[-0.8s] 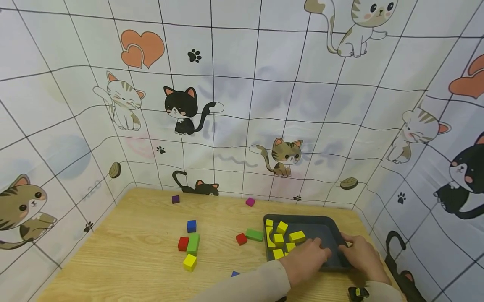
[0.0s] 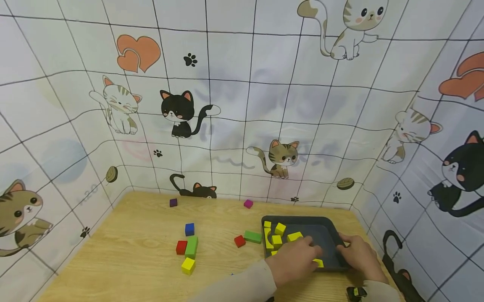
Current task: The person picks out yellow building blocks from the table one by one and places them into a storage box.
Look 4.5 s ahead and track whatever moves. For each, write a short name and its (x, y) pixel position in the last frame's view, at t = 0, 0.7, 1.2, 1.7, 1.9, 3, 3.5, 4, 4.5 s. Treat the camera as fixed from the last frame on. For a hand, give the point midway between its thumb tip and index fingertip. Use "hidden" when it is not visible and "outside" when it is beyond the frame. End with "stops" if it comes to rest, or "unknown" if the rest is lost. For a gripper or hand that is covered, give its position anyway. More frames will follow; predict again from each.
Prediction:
yellow block: (188, 266) (188, 266) (189, 265) (190, 264) (189, 264) (189, 265) (193, 262) (203, 257) (220, 251)
left hand: (323, 263) (266, 258) (220, 259) (203, 262) (200, 263) (199, 266) (203, 263) (212, 258) (229, 253)

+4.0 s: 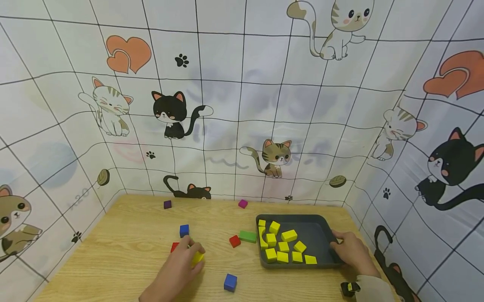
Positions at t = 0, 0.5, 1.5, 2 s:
yellow block: (197, 258) (214, 251) (274, 235) (307, 237)
left hand: (207, 259) (224, 253) (280, 236) (312, 239)

